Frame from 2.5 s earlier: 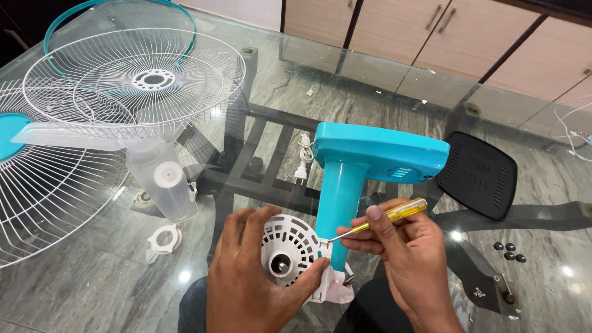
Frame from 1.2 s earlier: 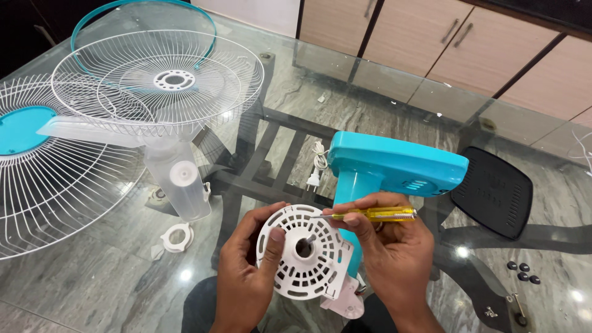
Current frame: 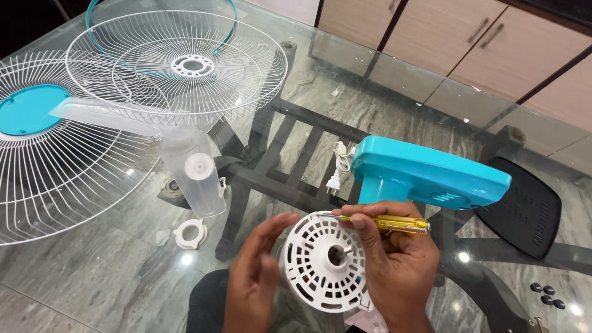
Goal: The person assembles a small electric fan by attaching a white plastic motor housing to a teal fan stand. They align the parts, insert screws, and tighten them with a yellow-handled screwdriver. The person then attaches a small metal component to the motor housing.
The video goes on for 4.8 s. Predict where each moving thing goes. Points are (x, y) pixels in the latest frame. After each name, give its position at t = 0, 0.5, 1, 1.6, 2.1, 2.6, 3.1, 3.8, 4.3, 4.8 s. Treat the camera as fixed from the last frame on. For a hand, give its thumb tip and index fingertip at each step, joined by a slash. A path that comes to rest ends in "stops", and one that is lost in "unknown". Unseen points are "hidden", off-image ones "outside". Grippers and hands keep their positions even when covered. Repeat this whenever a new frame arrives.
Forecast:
yellow-handled screwdriver: (384, 222) (440, 252) (467, 277) (407, 272) (396, 312) stops
white plastic motor housing: (328, 260) (332, 268) (340, 271) (348, 281) (362, 286) (351, 294) (341, 281) (328, 276) (310, 258) (305, 254)
teal fan stand: (396, 185) (396, 185) (396, 185) (396, 185) (396, 185) (407, 193) (410, 195) (411, 192) (408, 194) (403, 191)
left hand: (275, 253)/(285, 213) outside/(299, 223) (358, 321)/(293, 208) (345, 285)/(337, 230) (360, 259)/(360, 246) (339, 252)/(349, 242) (333, 251)/(340, 240) (283, 284)/(271, 215) (315, 315)/(279, 230) (314, 308)/(276, 231)
right hand: (360, 217)/(364, 212) (409, 237)/(415, 227) (444, 261)/(447, 256) (388, 271)/(404, 262) (399, 274)/(411, 258) (322, 326)/(357, 253) (321, 322)/(350, 252) outside/(374, 255) (356, 326)/(359, 272) outside/(363, 276)

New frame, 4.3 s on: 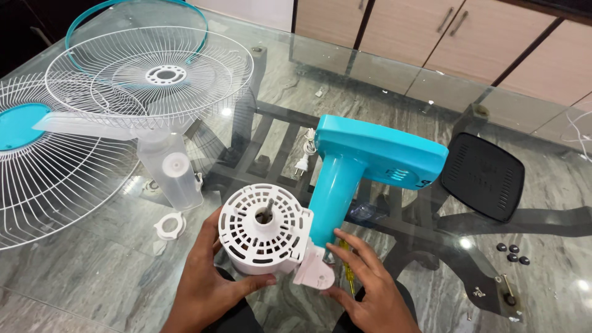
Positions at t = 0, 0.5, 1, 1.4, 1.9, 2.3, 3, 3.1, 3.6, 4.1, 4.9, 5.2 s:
white plastic motor housing: (264, 228) (261, 226) (257, 230) (259, 229) (259, 235) (259, 231) (264, 239) (265, 238) (278, 248) (277, 253) (285, 271) (287, 273)
teal fan stand: (352, 163) (348, 161) (350, 158) (351, 157) (350, 156) (352, 153) (352, 165) (352, 165) (358, 174) (353, 169) (349, 169) (347, 172)
left hand: (275, 282)/(238, 208) (275, 276)/(237, 210) (272, 277)/(236, 216) (272, 278)/(237, 215) (280, 275)/(230, 213) (270, 279)/(229, 209) (264, 241)/(267, 212) (267, 236)/(269, 212) (279, 224)/(285, 216) (274, 226)/(280, 222) (278, 264)/(294, 255) (270, 270)/(294, 261)
right hand: (322, 293)/(324, 244) (309, 299)/(321, 244) (311, 286)/(320, 239) (310, 289)/(320, 241) (314, 278)/(327, 238) (315, 272)/(328, 234) (307, 289)/(335, 230) (301, 297)/(337, 226) (251, 302)/(297, 198) (260, 308)/(294, 207) (271, 329)/(306, 232) outside/(308, 230)

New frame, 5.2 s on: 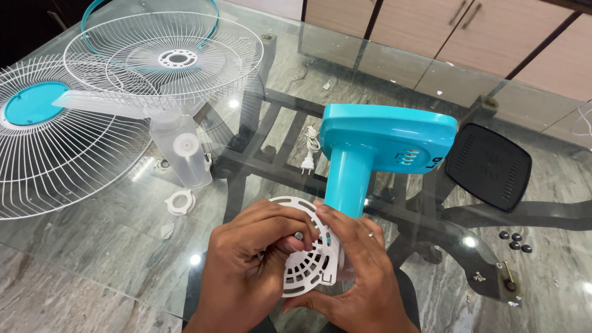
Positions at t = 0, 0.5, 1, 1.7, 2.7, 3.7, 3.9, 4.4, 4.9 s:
white plastic motor housing: (300, 249) (302, 254) (305, 264) (311, 266) (281, 262) (338, 263) (333, 271) (338, 277) (338, 277)
teal fan stand: (361, 153) (361, 154) (361, 155) (366, 150) (356, 130) (377, 132) (375, 136) (371, 139) (376, 135)
small metal screw: hidden hidden hidden hidden (495, 293) (372, 257) (348, 254) (351, 270) (375, 260)
left hand: (282, 247)/(307, 237) (294, 248)/(310, 237) (303, 250)/(317, 240) (300, 250)/(315, 243) (256, 252)/(262, 249) (329, 239)/(337, 235) (327, 244)/(331, 247) (333, 259)/(344, 252) (334, 264)/(343, 252)
right hand: (284, 310)/(320, 210) (304, 294)/(322, 213) (321, 289)/(314, 215) (422, 269)/(435, 237) (505, 301)/(512, 282) (386, 272)/(375, 261) (367, 264)/(352, 256) (372, 277)/(358, 270) (383, 273)/(380, 268)

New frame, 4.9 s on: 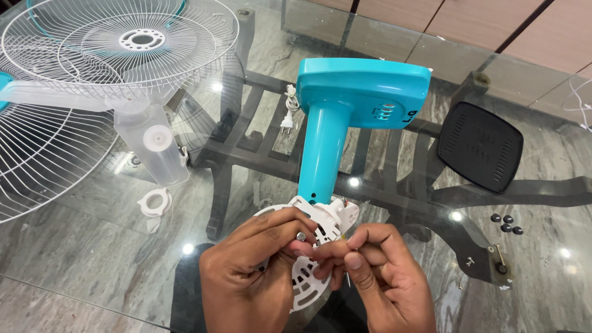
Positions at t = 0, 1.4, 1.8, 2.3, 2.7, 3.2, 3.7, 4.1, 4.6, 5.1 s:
white plastic motor housing: (303, 255) (293, 254) (293, 255) (290, 257) stops
teal fan stand: (339, 108) (326, 113) (323, 112) (319, 117) (320, 118) (321, 118) (318, 118) (317, 119) stops
right hand: (352, 250)/(350, 246) (312, 289)/(308, 276) (316, 286)/(315, 272) (315, 279)/(305, 258) (311, 285)/(310, 265) (337, 265)/(333, 248) (320, 279)/(313, 263) (325, 284)/(316, 269) (318, 289)/(313, 274) (328, 282)/(315, 270)

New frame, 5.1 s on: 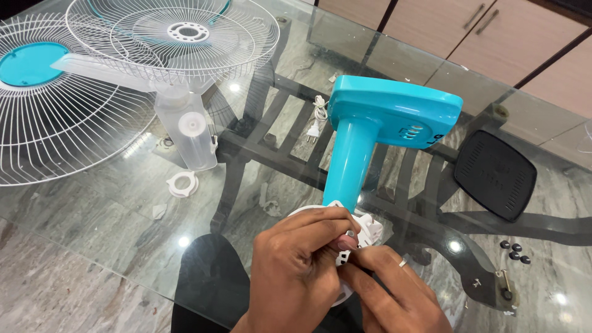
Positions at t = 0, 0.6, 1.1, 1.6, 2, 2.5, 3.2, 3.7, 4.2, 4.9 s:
right hand: (356, 277)/(346, 263) (356, 283)/(346, 263) (349, 277)/(343, 263) (344, 279)/(345, 266) (340, 278)/(344, 264) (351, 276)/(349, 260) (339, 280)/(340, 249) (342, 278)/(341, 257) (340, 280)/(342, 254) (346, 275)/(344, 258)

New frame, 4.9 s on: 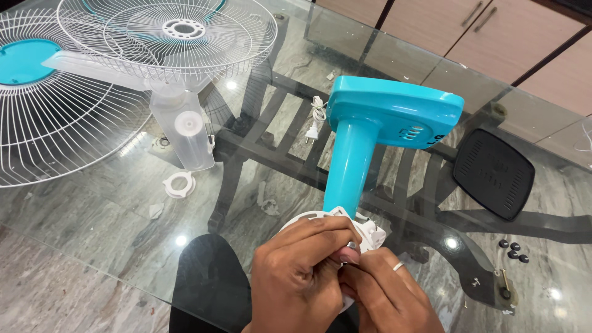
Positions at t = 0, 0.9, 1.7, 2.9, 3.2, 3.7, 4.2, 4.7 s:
right hand: (347, 279)/(345, 262) (350, 279)/(347, 261) (341, 287)/(346, 273) (353, 284)/(344, 256) (349, 286)/(340, 267) (345, 288)/(338, 271) (352, 289)/(341, 266) (346, 293)/(347, 277)

